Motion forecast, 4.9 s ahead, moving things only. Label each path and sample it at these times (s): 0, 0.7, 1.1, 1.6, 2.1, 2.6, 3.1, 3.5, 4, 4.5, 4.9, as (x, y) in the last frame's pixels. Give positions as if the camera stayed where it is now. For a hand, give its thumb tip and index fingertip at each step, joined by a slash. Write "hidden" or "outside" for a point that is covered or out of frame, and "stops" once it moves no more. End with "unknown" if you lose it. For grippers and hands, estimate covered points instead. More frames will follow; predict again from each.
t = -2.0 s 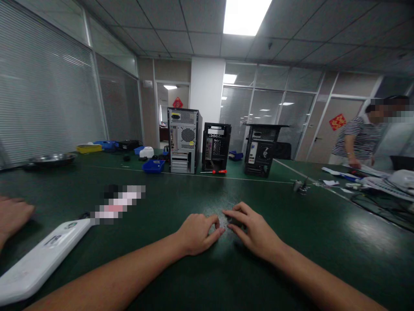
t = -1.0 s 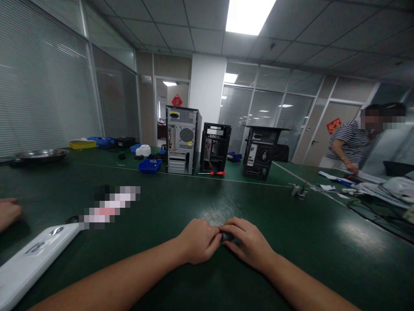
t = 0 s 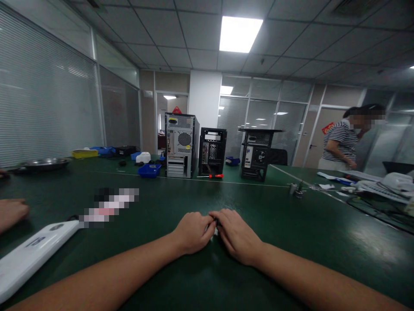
short metal cylinder: hidden hidden hidden (279, 215) (282, 218) (282, 218) (282, 218) (282, 218) (282, 217) (278, 213) (260, 216)
left hand: (216, 225)/(212, 229) (219, 235)/(214, 236) (219, 230)/(209, 232) (195, 213)/(186, 219) (196, 214)/(187, 219) (196, 214)/(188, 219) (196, 214)/(187, 219) (196, 214)/(187, 219) (196, 214)/(188, 218) (195, 214)/(189, 218) (212, 221)/(205, 221)
right hand: (221, 232)/(210, 217) (220, 235)/(220, 231) (232, 223)/(229, 222) (277, 207)/(276, 212) (285, 204)/(284, 201) (283, 208)/(282, 207) (282, 210)/(278, 207) (280, 209)/(281, 210) (278, 206)/(282, 213) (276, 218)/(274, 209) (259, 222)/(251, 208)

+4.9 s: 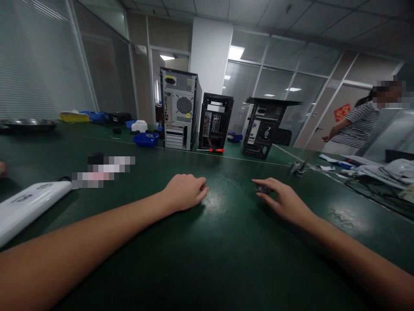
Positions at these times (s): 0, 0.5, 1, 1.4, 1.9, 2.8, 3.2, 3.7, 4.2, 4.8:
short metal cylinder: (262, 188) (236, 215) (248, 204) (272, 191) (289, 182) (289, 187) (289, 187) (292, 188) (289, 185) (207, 188)
slim gray metal part: hidden (227, 215) (221, 214) (221, 219) hidden hidden hidden hidden hidden (194, 180)
left hand: (210, 190)/(203, 190) (229, 222)/(226, 210) (232, 219)/(228, 216) (237, 224)/(228, 227) (198, 182)/(188, 188) (199, 186)/(189, 192) (199, 186)/(189, 191) (199, 186)/(189, 192) (199, 186)/(189, 191) (203, 181)/(199, 182)
right hand: (260, 194)/(253, 181) (239, 226)/(226, 203) (249, 214)/(237, 203) (238, 223)/(232, 219) (281, 180)/(280, 179) (295, 182)/(293, 181) (292, 182)/(291, 180) (292, 183)/(297, 188) (284, 188)/(286, 182) (209, 190)/(203, 183)

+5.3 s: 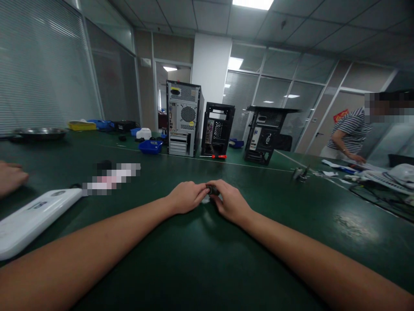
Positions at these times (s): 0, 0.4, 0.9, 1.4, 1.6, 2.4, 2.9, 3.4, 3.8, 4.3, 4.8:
short metal cylinder: (213, 190) (218, 188) (216, 198) (254, 180) (258, 182) (274, 188) (283, 192) stops
left hand: (209, 191)/(207, 192) (210, 195)/(208, 196) (211, 197)/(204, 204) (207, 194)/(204, 195) stops
right hand: (214, 196)/(206, 186) (217, 192)/(212, 179) (212, 200)/(210, 197) (245, 180)/(248, 183) (269, 183)/(271, 188) (274, 180)/(272, 186) (297, 170)/(295, 167) (286, 183)/(284, 183) (284, 186)/(280, 183) (283, 187)/(277, 184) (280, 185)/(284, 190)

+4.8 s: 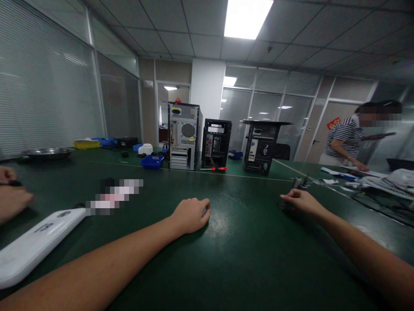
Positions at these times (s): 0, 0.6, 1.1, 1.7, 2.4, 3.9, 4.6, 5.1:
short metal cylinder: (284, 204) (279, 198) (239, 206) (233, 220) hidden hidden (284, 202) (284, 202)
slim gray metal part: (204, 211) (205, 211) (214, 218) (219, 223) (219, 225) hidden hidden hidden
left hand: (210, 212)/(209, 210) (210, 211)/(208, 209) (225, 217)/(220, 218) (228, 223)/(225, 221) (226, 229)/(225, 230) (206, 208)/(198, 215) stops
right hand: (281, 196)/(286, 201) (277, 202)/(274, 195) (240, 212)/(232, 205) (238, 227)/(224, 212) (232, 231)/(226, 227) (280, 192)/(278, 195) (290, 192)/(287, 188) (289, 196)/(284, 193)

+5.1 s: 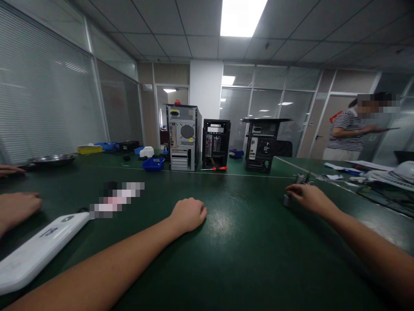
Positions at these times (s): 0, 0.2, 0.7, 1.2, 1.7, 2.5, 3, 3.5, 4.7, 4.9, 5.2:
short metal cylinder: (287, 200) (287, 200) (287, 200) (287, 200) (287, 200) (287, 200) (284, 201) (283, 197) (230, 219) (228, 220) hidden
left hand: (207, 208)/(200, 216) (207, 209)/(200, 217) (206, 209)/(199, 216) (206, 209)/(199, 216) (207, 208)/(199, 217) (207, 209)/(200, 217) (207, 209)/(199, 216) (207, 209)/(199, 216) (225, 223)/(223, 224) (223, 220)/(220, 223) (217, 217)/(217, 217)
right hand: (290, 193)/(286, 190) (288, 193)/(286, 191) (289, 194)/(285, 192) (288, 194)/(283, 193) (285, 194)/(279, 190) (284, 193)/(278, 192) (281, 193)/(284, 197) (281, 201)/(279, 195) (234, 228)/(219, 212) (234, 225)/(219, 209) (242, 222)/(225, 203)

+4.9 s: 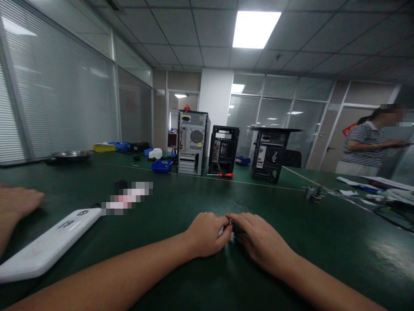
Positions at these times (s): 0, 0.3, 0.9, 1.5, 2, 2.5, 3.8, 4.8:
short metal cylinder: (236, 228) hidden hidden hidden hidden (288, 213) stops
left hand: (231, 228)/(227, 231) (225, 225)/(224, 225) (230, 238)/(224, 242) (234, 235)/(225, 242) (213, 212)/(203, 220) stops
right hand: (241, 235)/(227, 217) (249, 232)/(233, 211) (236, 243)/(233, 237) (236, 235)/(233, 235) (275, 204)/(276, 211) (289, 196)/(284, 200) (292, 206)/(289, 203) (292, 206)/(291, 207)

